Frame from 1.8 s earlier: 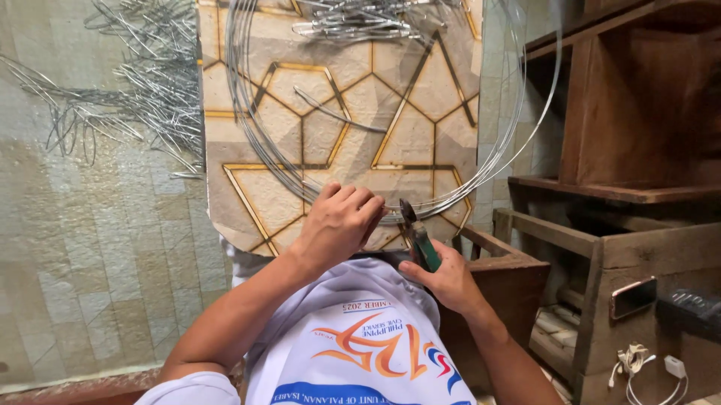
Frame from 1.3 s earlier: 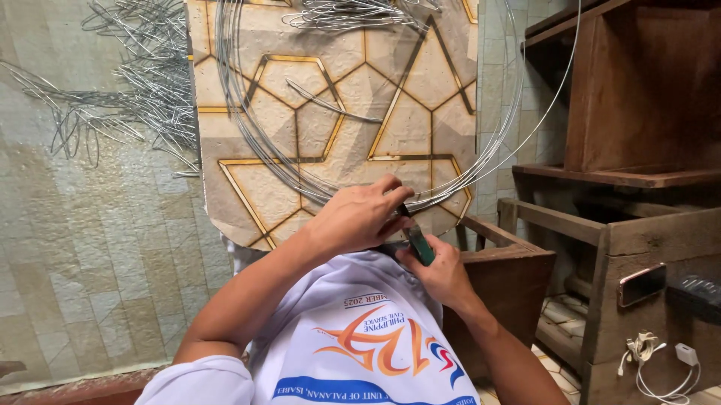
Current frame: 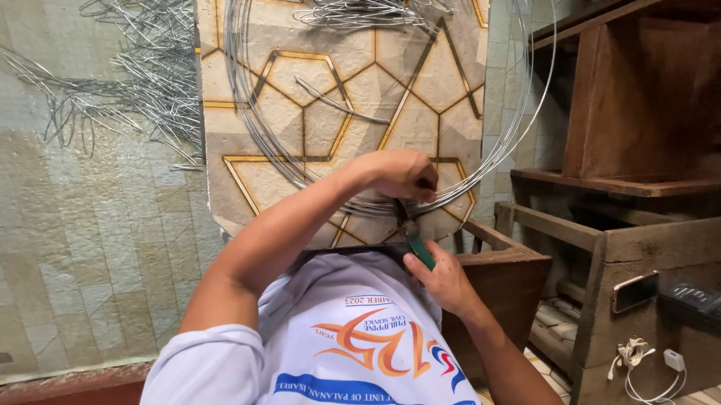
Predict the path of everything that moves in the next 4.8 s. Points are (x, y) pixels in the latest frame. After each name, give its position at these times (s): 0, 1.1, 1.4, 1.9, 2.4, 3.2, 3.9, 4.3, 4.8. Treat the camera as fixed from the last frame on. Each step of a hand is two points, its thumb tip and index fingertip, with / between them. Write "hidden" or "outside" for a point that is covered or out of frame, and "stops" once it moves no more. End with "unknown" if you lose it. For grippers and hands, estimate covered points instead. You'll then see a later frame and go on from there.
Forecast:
green-handled cutting pliers: (413, 239) (418, 239) (415, 238) (406, 238) (404, 240) (403, 241) (429, 170) (420, 159) (411, 155)
short single wire piece: hidden hidden (386, 202) (338, 202) (338, 201) (337, 200) (343, 202) hidden hidden
left hand: (432, 198)/(432, 196) (432, 192)/(427, 191) (377, 204)/(376, 199) (379, 212)/(370, 213) (378, 216)/(371, 215) (377, 212)/(367, 214) (375, 218)/(367, 215) (405, 134)/(411, 133) (318, 117)/(320, 104)
right hand: (404, 256)/(414, 263) (399, 252)/(417, 267) (403, 257)/(415, 265) (395, 252)/(408, 262) (394, 259)/(405, 264) (391, 257)/(410, 271) (421, 190)/(453, 166) (415, 179)/(447, 154) (412, 182)/(444, 153)

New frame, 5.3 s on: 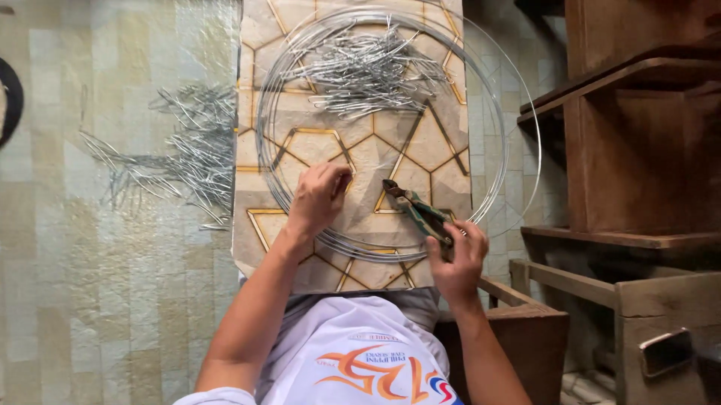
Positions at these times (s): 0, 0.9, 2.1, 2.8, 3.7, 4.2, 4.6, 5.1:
green-handled cutting pliers: (419, 213) (420, 214) (420, 214) (432, 146) stops
large coil of silver wire: (374, 253) (370, 251) (376, 264) (373, 266) (376, 264) stops
short curved wire pieces: (354, 175) (363, 170) (335, 146) (325, 146) (334, 165) (333, 179) (344, 181) (345, 179)
left hand: (348, 182)/(350, 178) (348, 180)/(351, 171) (337, 148)/(338, 140) (329, 152)/(336, 142) (343, 174)/(338, 157) (334, 168)/(341, 154) stops
right hand: (428, 237)/(445, 226) (488, 206)/(488, 201) (405, 224)/(427, 218) (421, 167)/(445, 163) (402, 200)/(399, 196) (396, 200)/(393, 197) stops

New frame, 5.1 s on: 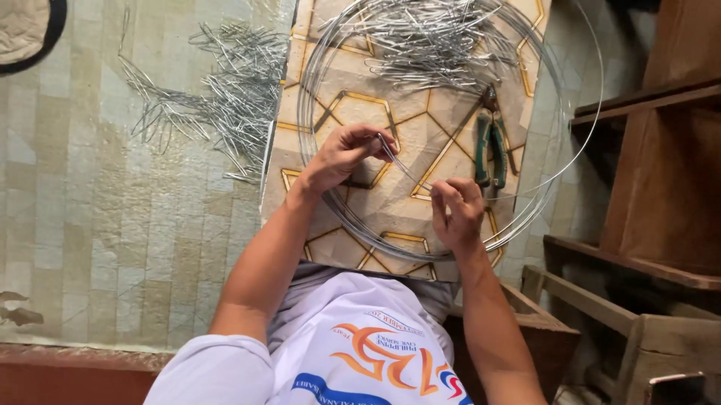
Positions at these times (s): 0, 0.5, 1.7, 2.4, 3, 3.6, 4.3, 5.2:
left hand: (383, 143)/(393, 135) (383, 141)/(393, 139) (374, 135)/(381, 135) (380, 140)/(388, 139) (386, 142)/(399, 136) (376, 137)/(391, 142) stops
right hand: (435, 189)/(431, 185) (435, 189)/(431, 186) (423, 194)/(428, 179) (433, 187)/(433, 184) (436, 184)/(437, 184) (424, 185)/(423, 183) stops

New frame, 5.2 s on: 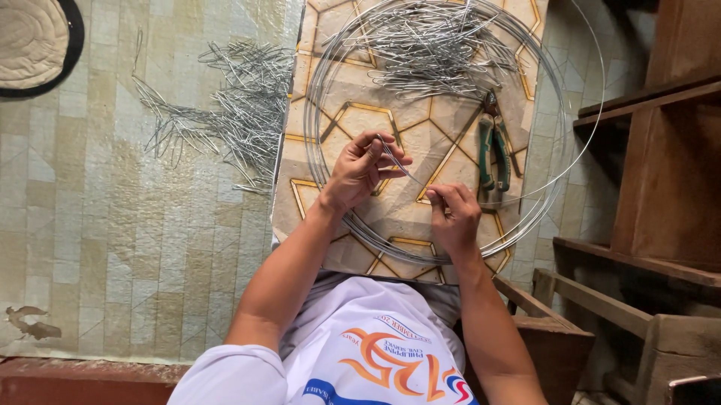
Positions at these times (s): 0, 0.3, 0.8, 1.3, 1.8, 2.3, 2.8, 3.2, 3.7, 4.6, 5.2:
large coil of silver wire: (417, 258) (417, 258) (417, 257) (418, 257) (417, 257) (417, 257) (412, 256) (413, 256) (411, 258) (403, 256) (401, 253)
left hand: (379, 142)/(390, 138) (379, 143)/(393, 142) (377, 143)/(391, 142) (373, 136)/(383, 137) (372, 136)/(384, 139) (372, 137)/(383, 138) (370, 135)/(379, 138) (382, 143)/(392, 141) (406, 170)/(411, 164) (405, 170)/(409, 167) (410, 175)/(416, 174)

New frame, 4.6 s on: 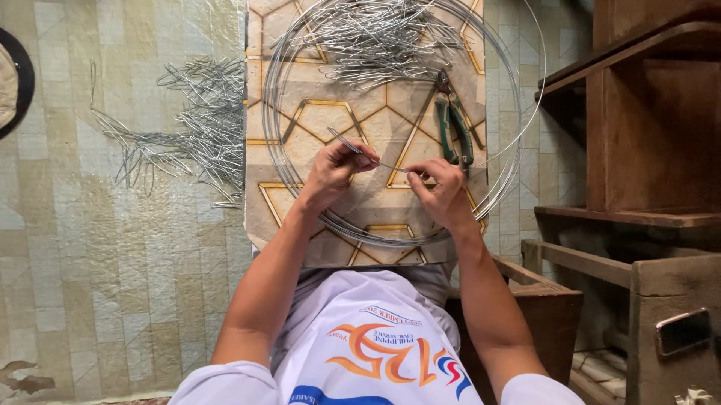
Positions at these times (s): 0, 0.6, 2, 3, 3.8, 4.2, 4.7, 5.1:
short curved wire pieces: (358, 151) (361, 157) (331, 109) (345, 141) stops
short single wire piece: hidden hidden hidden (408, 177) (421, 183) (426, 185) (435, 185) (435, 185)
left hand: (370, 157)/(373, 153) (374, 161)/(380, 159) (340, 112)/(325, 83) (399, 176)/(405, 175) (401, 191)/(406, 184) (403, 190)/(407, 186) stops
right hand: (406, 173)/(404, 168) (407, 173)/(405, 171) (403, 178)/(404, 178) (408, 180)/(417, 168) (400, 179)/(421, 174) (410, 179)/(424, 179) (418, 180)/(425, 181) (420, 180)/(423, 183)

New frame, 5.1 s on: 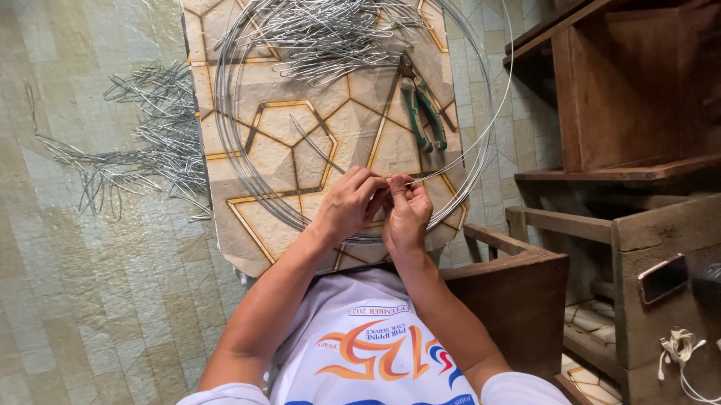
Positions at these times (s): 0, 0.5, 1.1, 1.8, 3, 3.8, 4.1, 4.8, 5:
short single wire piece: (412, 180) (411, 180) (410, 180) (395, 180) (384, 186) (385, 187) (383, 188) (387, 197) (388, 198)
left hand: (384, 190)/(388, 188) (385, 190)/(388, 188) (382, 187)/(387, 183) (375, 192)/(385, 176) (367, 189)/(365, 191) (361, 201)/(364, 197) (363, 199)/(363, 196) (365, 202)/(366, 205) (364, 202)/(363, 206)

